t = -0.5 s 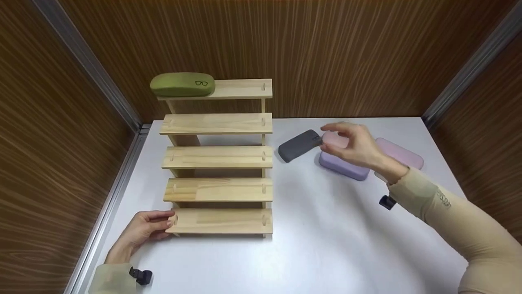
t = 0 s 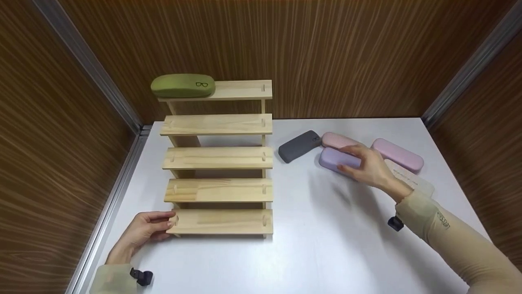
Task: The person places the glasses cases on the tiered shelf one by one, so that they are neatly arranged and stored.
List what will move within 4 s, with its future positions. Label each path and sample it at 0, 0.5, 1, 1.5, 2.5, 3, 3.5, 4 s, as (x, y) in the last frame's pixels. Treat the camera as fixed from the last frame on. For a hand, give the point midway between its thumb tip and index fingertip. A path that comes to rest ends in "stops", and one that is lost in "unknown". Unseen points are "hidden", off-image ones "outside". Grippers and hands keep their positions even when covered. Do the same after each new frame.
lavender glasses case: (343, 163) (343, 162) (344, 163) (343, 163) (341, 158) (341, 150) (339, 138) (329, 119)
right hand: (343, 156) (355, 164) (353, 166) (353, 166) (354, 162) (353, 153) (351, 140) (345, 121)

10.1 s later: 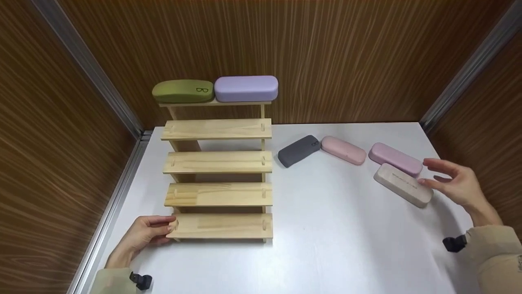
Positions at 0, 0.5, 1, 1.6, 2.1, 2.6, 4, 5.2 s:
white glasses case with lettering: (404, 185) (404, 185) (404, 184) (404, 184) (403, 184) (403, 182) (372, 167) (329, 160)
right hand: (425, 170) (419, 184) (416, 187) (416, 190) (416, 190) (416, 188) (388, 173) (348, 165)

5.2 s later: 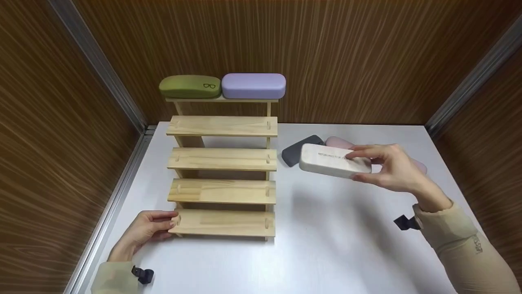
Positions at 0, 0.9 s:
white glasses case with lettering: (335, 161) (290, 146)
right hand: (354, 166) (310, 149)

